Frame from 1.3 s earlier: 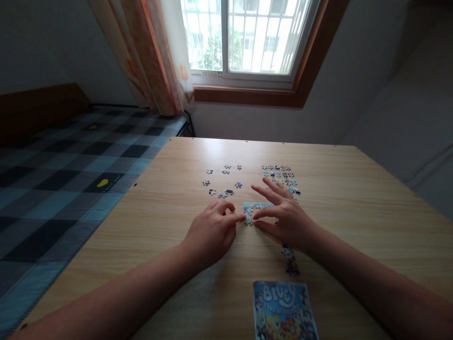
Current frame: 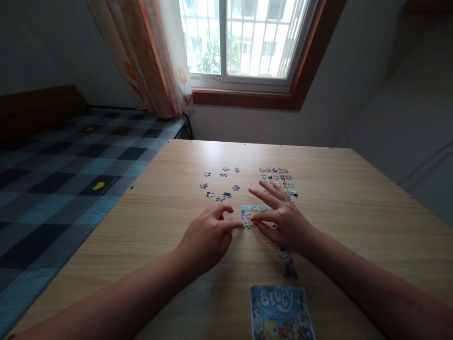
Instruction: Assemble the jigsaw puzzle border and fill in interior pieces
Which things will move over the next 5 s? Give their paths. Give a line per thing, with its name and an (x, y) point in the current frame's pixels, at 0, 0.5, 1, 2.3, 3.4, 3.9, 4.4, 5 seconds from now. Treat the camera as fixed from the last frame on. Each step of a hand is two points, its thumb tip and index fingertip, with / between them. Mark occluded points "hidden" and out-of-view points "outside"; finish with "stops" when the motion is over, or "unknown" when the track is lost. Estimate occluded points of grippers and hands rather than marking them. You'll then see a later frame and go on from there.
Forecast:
left hand: (227, 228)/(244, 227) (228, 228)/(243, 229) (228, 228)/(240, 231) (222, 228)/(231, 238) (201, 224)/(208, 238) (180, 188)/(187, 189) (204, 185)/(204, 183) (207, 186)/(207, 181)
right hand: (257, 220)/(250, 222) (253, 221)/(245, 222) (296, 179)/(290, 179) (321, 168)/(314, 168) (315, 175)/(328, 183) unknown

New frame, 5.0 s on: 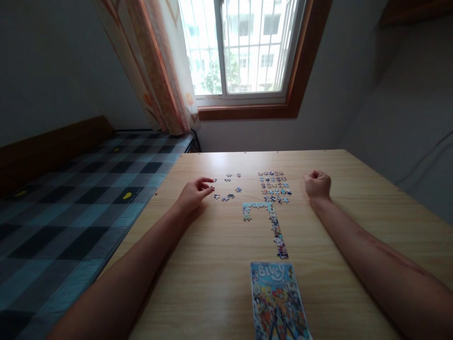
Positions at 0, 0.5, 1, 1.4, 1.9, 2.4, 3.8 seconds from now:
blue and white jigsaw piece: (213, 186) (244, 208) (245, 212) (246, 215) (248, 219) (246, 222) (247, 224)
left hand: (215, 189)/(215, 185) (243, 210)/(243, 210) (245, 212)/(243, 210) (244, 210)/(243, 212) (241, 213)/(244, 215) (238, 216)/(247, 219) (238, 216)/(248, 219)
right hand: (304, 176)/(312, 181) (279, 188)/(283, 192) (249, 217)/(247, 218) (250, 217)/(248, 220) (254, 222)/(252, 225) (251, 224)/(250, 229) (256, 209)/(252, 212)

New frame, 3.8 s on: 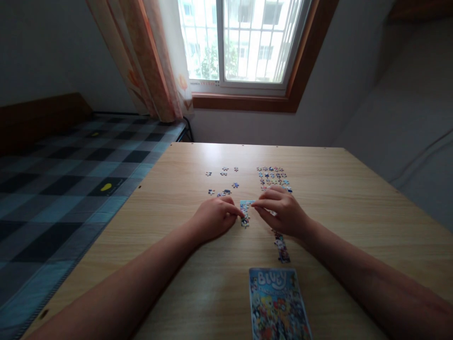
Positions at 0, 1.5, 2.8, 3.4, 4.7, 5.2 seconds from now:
left hand: (235, 215)/(245, 218) (221, 206)/(226, 213) (186, 175)/(187, 185) (189, 179)/(187, 189) (197, 181)/(193, 191) (204, 183)/(203, 192)
right hand: (257, 208)/(251, 211) (312, 168)/(307, 169) (306, 170)/(301, 171) (306, 170)/(301, 171) (305, 170)/(299, 171) (303, 171)/(297, 173)

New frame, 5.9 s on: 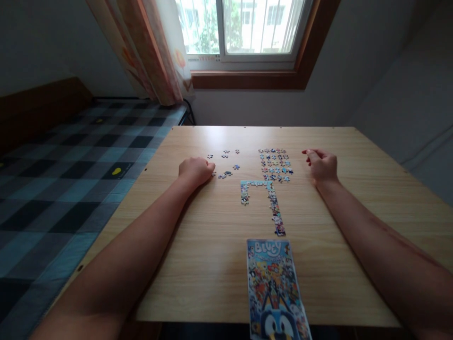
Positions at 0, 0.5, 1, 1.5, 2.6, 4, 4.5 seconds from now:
left hand: (210, 165)/(206, 171) (211, 166)/(206, 172) (210, 166)/(206, 172) (204, 159)/(202, 169) (189, 160)/(195, 159) (195, 155)/(198, 157) (195, 154)/(198, 157)
right hand: (308, 151)/(302, 151) (305, 153)/(299, 153) (303, 153)/(298, 155) (299, 156)/(294, 158) (300, 156)/(295, 157) (297, 157)/(293, 159) (294, 158)/(289, 160)

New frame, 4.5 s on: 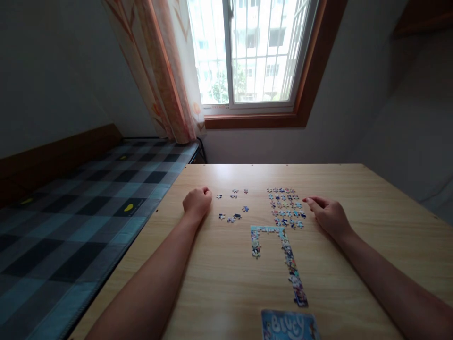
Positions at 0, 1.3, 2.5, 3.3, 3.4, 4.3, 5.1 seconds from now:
dark reddish jigsaw piece: (246, 192) (247, 190) (265, 209) (258, 240) (258, 243) (258, 253) (258, 257)
left hand: (208, 193)/(210, 196) (246, 192)/(246, 190) (261, 207)/(258, 212) (258, 241)/(251, 247) (259, 242)/(252, 249) (251, 251)/(258, 253) (253, 254)/(258, 256)
right hand: (308, 200)/(303, 201) (310, 193)/(304, 194) (304, 200)/(297, 200) (266, 242)/(262, 243) (266, 243)/(262, 244) (266, 255)/(265, 260) (264, 258)/(261, 263)

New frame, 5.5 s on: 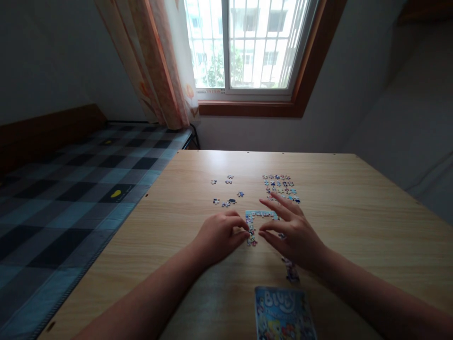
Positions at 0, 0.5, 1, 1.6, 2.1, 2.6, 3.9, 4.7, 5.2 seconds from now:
left hand: (248, 236)/(248, 235) (247, 246)/(240, 239) (244, 225)/(231, 235) (242, 235)/(231, 236) (246, 236)/(233, 237) (232, 217)/(220, 225) (218, 204)/(205, 216) (194, 192)/(188, 198) (192, 193)/(187, 199)
right hand: (263, 229)/(263, 232) (298, 191)/(295, 197) (316, 180)/(311, 185) (315, 183)/(318, 193) (315, 184)/(319, 193) (314, 193)/(325, 199) (321, 200)/(315, 199) (319, 195)/(309, 197) (316, 196)/(306, 196)

